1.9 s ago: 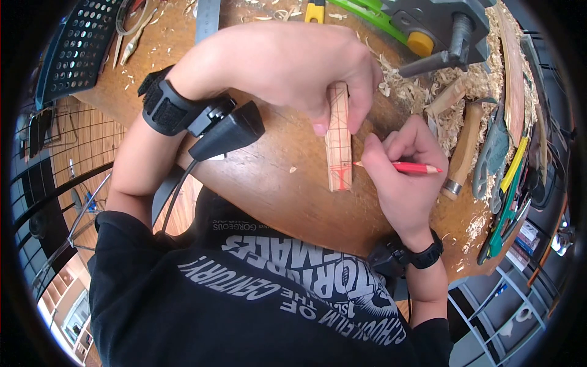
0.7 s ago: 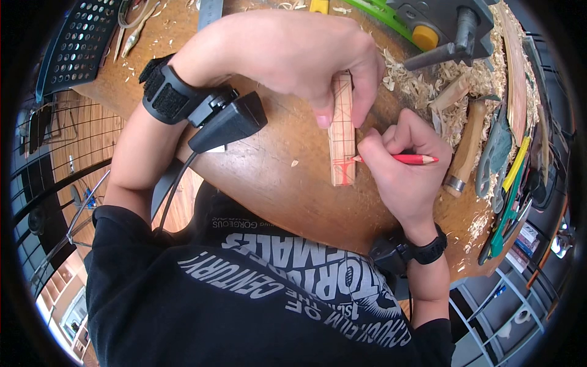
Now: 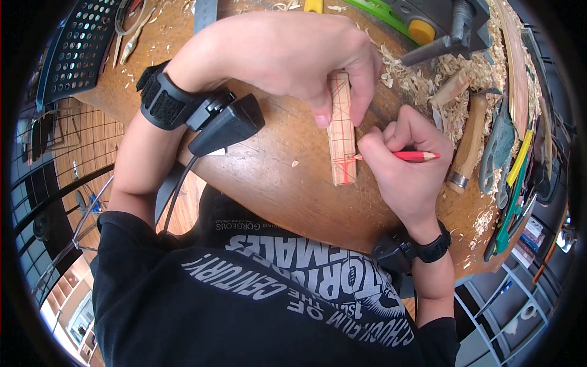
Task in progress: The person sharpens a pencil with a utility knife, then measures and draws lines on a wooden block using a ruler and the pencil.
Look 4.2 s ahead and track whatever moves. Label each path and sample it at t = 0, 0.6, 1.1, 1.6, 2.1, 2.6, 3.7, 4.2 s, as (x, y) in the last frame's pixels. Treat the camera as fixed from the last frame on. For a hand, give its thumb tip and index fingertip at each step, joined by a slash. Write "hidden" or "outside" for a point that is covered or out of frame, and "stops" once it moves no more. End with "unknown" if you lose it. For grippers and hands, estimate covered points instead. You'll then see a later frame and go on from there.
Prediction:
red double-ended pencil: (397, 157) (399, 155) (398, 157) (435, 151) (453, 156) (459, 144) (468, 134) (468, 129)
left hand: (322, 118)/(360, 116) (319, 115)/(355, 113) (318, 116)/(357, 117) (320, 115)/(364, 111) (339, 96)/(374, 76) (388, 78)/(400, 61) (415, 30)/(336, 15) (395, 9)/outside
right hand: (370, 135)/(398, 155) (371, 133)/(398, 152) (370, 135)/(398, 154) (420, 111)/(434, 143) (459, 117)/(401, 137) (462, 106)/(431, 114) (487, 114)/(430, 97) (484, 106)/(456, 116)

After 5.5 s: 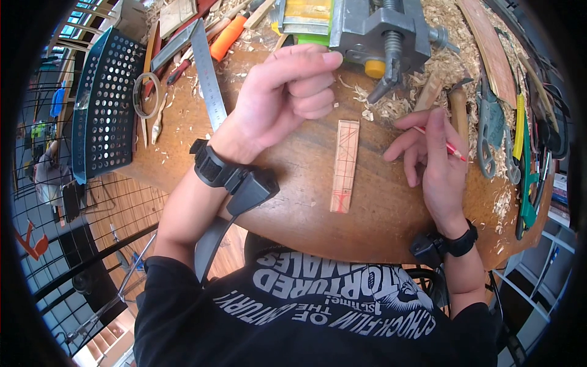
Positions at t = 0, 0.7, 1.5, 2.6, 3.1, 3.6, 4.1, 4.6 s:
red double-ended pencil: (441, 143) (401, 151) (380, 162) (374, 165) (419, 157) (423, 159) (426, 154) (399, 174)
right hand: (423, 116)/(400, 127) (364, 182)/(383, 141) (356, 218)/(371, 153) (360, 211)/(366, 157) (394, 166)/(393, 147) (437, 121)/(395, 142) (413, 127)/(401, 135) (361, 181)/(384, 184)

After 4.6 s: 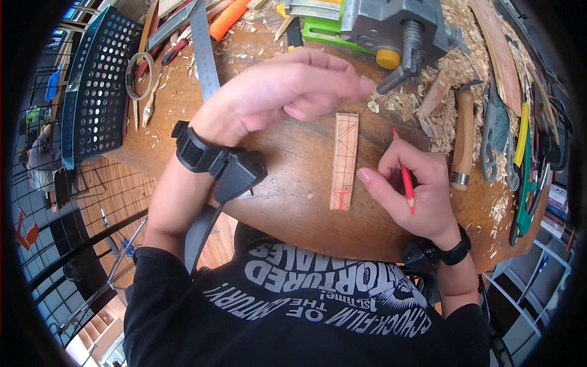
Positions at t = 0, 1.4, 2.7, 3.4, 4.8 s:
wooden block with pencil lines: (344, 161) (354, 96) (361, 134) (353, 134) (346, 157)
red double-ended pencil: (405, 172) (433, 165) (475, 170) (443, 167) (414, 145)
left hand: (362, 81)/(340, 91) (331, 104)/(342, 53) (351, 127)/(377, 107) (358, 116)/(378, 110) (364, 94)/(357, 94)
right hand: (365, 176)/(389, 181) (378, 172)/(412, 171) (470, 137)/(427, 163) (409, 140)/(436, 160) (376, 162)/(393, 139)

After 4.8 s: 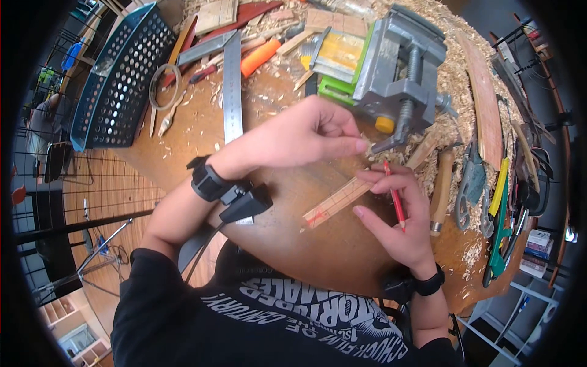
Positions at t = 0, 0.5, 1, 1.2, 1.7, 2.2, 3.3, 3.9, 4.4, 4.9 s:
wooden block with pencil lines: (339, 200) (341, 194) (349, 186) (353, 194) (358, 205) stops
red double-ended pencil: (395, 195) (391, 193) (418, 200) (403, 205) (384, 207) (383, 204) (383, 207) (381, 210) stops
left hand: (362, 152)/(356, 151) (344, 177)/(337, 166) (309, 185)/(315, 166) (317, 191)/(320, 177) (326, 204)/(329, 192) stops
right hand: (363, 207)/(379, 190) (361, 205)/(371, 185) (401, 188)/(396, 187) (400, 183)/(400, 179) (368, 183)/(389, 198) (369, 185)/(388, 203) (370, 185)/(388, 200) (370, 189)/(384, 210) stops

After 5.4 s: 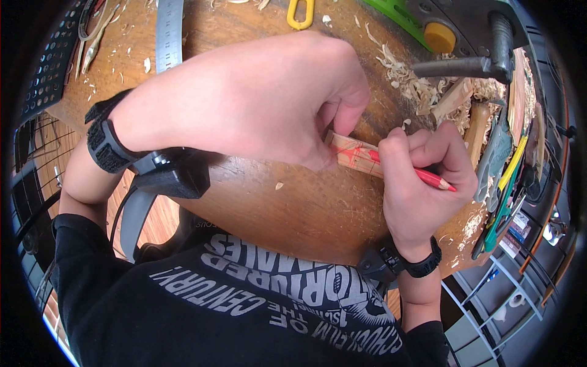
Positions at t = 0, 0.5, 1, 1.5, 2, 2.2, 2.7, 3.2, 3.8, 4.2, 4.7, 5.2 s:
red double-ended pencil: (406, 170) (407, 170) (407, 169) (407, 171) (409, 171) (410, 171) (410, 169) (407, 170) (409, 170) (430, 165) (411, 170) (407, 172)
right hand: (392, 133)/(415, 171) (392, 132)/(417, 167) (390, 130)/(419, 167) (392, 132)/(419, 168) (393, 134)/(420, 167) (394, 135)/(421, 169) (393, 131)/(421, 164) (390, 131)/(418, 165) (394, 135)/(419, 168) (410, 119)/(443, 156) (389, 131)/(418, 163) (387, 129)/(419, 170)

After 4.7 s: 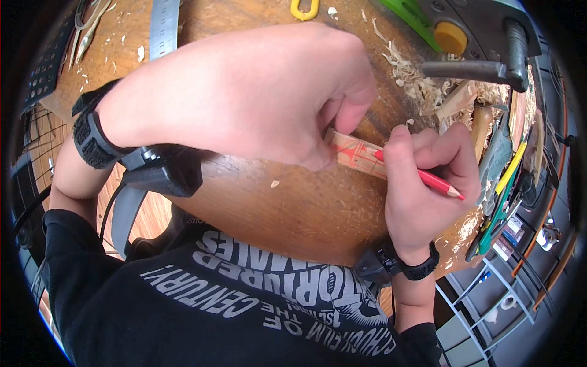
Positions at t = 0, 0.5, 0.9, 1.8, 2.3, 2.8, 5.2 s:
red double-ended pencil: (414, 172) (410, 175) (409, 173) (427, 173) (420, 169) (413, 171) (413, 169)
right hand: (392, 131)/(421, 166) (391, 129)/(422, 174) (389, 130)/(419, 173) (406, 128)/(432, 165) (397, 126)/(428, 163) (393, 132)/(426, 170) (391, 127)/(424, 168)

